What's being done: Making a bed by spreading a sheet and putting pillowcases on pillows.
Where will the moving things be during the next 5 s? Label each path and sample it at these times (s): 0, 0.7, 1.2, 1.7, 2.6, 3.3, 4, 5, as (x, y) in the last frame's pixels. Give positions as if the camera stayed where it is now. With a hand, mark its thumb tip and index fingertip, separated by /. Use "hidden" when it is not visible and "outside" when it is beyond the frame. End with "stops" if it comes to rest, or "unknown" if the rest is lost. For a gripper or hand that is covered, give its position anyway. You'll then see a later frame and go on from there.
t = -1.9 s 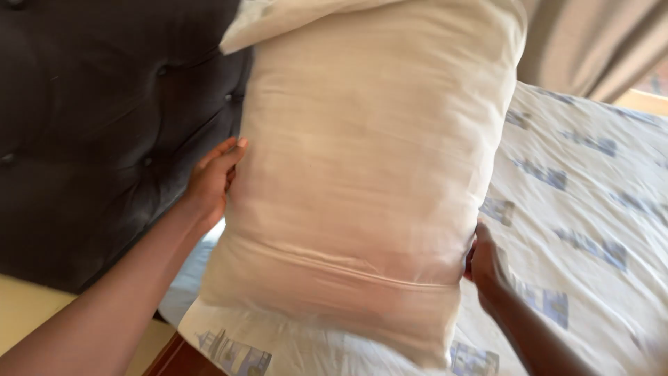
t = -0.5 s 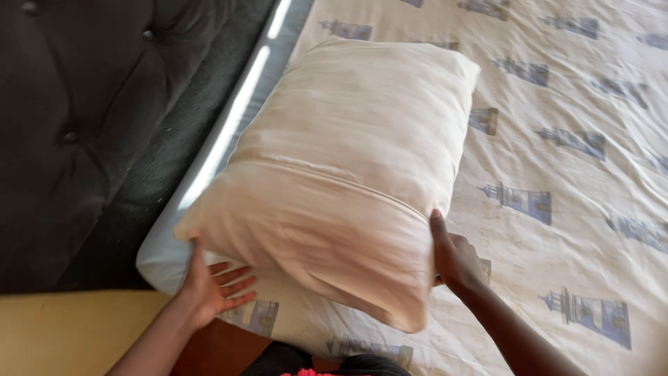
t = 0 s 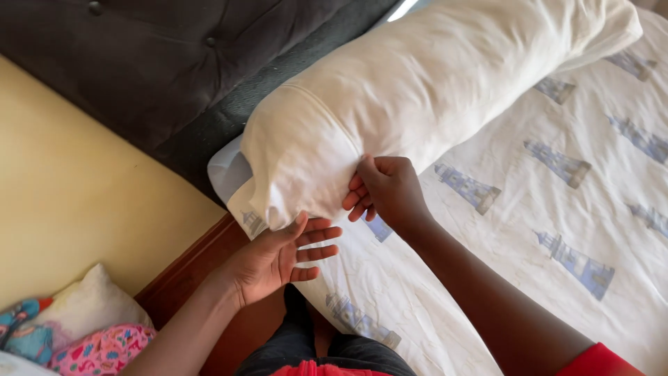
large white pillow with a seam band: (428, 94) (391, 244) (312, 304) (361, 274) (299, 100) (208, 44) (209, 42) (208, 35)
left hand: (302, 209)/(325, 221) (169, 252)/(174, 245) (240, 305)/(277, 306) (269, 296)/(277, 316) (63, 206)/(126, 157) (141, 125)/(149, 119) (198, 164)/(180, 143) (211, 173)/(183, 144)
right hand: (362, 156)/(355, 190) (327, 214)/(322, 246) (361, 237)/(371, 249) (426, 170)/(448, 175) (498, 74)/(467, 77) (366, 47)/(364, 59) (369, 28)/(351, 42) outside/(349, 10)

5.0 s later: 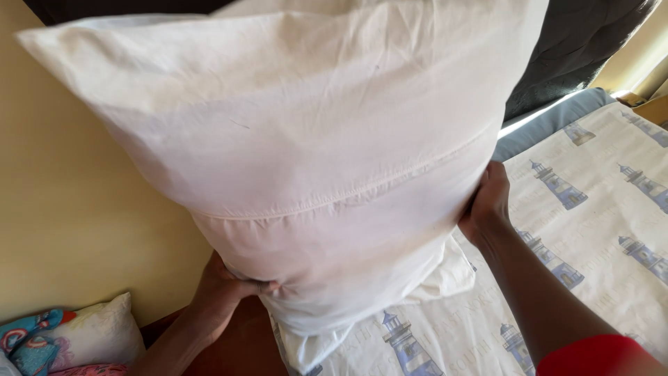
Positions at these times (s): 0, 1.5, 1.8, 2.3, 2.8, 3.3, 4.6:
large white pillow with a seam band: (324, 172) (365, 200) stops
left hand: (274, 288)/(259, 241) outside outside outside outside outside outside
right hand: (490, 162)/(458, 159) (234, 344)/(234, 347) outside outside outside outside unknown

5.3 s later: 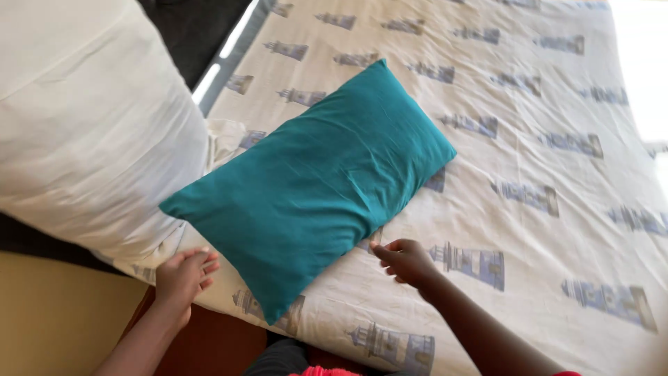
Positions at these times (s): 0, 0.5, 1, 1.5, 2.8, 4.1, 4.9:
large white pillow with a seam band: (83, 136) (83, 136) (83, 136) (83, 136) (99, 100) (153, 83) (153, 83)
teal pillow: (313, 183) (309, 182) (261, 168) (185, 159) (180, 156) stops
left hand: (203, 253)/(206, 255) (240, 172)/(222, 166) (183, 176)/(193, 179) (125, 197)/(99, 200) (93, 200)/(138, 200) (124, 262)/(93, 258) outside
right hand: (373, 244)/(387, 259) (310, 221)/(322, 243) (318, 219)/(312, 234) (237, 210)/(240, 229) (44, 10)/(52, 27) (235, 252)/(230, 260) outside

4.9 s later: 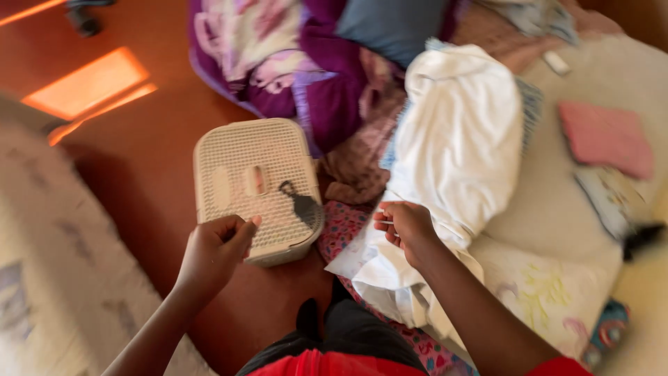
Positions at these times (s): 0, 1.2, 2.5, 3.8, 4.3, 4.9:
grey-blue pillow: (395, 23) outside outside outside outside outside
left hand: (259, 220)/(245, 253) (350, 25)/(347, 31) (185, 101)/(194, 96) outside outside outside
right hand: (389, 213)/(382, 208) (431, 37)/(427, 38) (291, 42)/(274, 41) outside outside outside

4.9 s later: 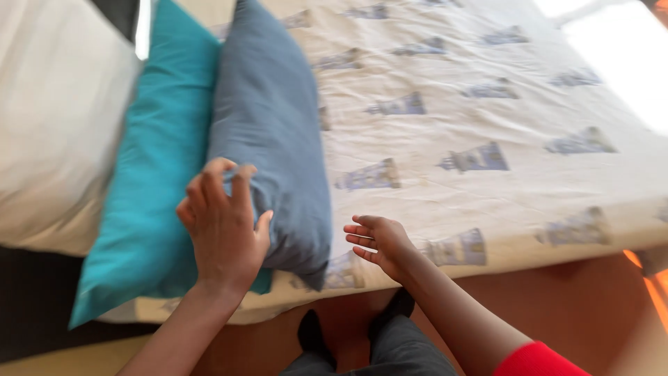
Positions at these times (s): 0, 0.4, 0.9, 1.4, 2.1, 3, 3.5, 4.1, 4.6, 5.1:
left hand: (268, 211)/(248, 170) (476, 210)/(467, 206) outside outside outside outside outside outside outside outside
right hand: (363, 220)/(358, 222) (610, 217)/(579, 212) outside outside outside outside outside outside outside outside

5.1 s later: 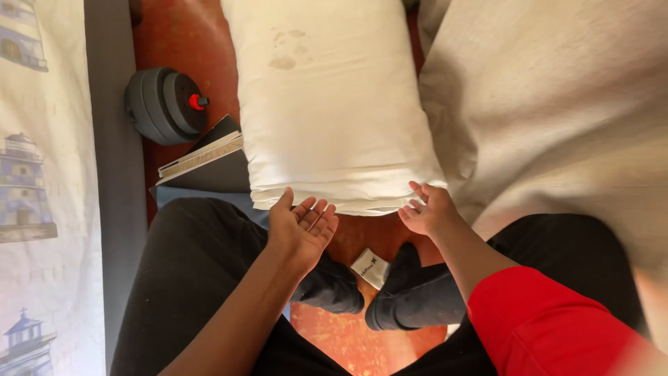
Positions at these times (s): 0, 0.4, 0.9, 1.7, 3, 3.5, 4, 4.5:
white pillow with a stained case: (332, 94) (341, 109) (266, 55) hidden hidden hidden hidden hidden
left hand: (286, 191)/(314, 200) (290, 196)/(309, 204) (244, 198)/(281, 218) unknown
right hand: (423, 187)/(412, 186) (415, 192)/(412, 193) (290, 36)/(267, 25) unknown

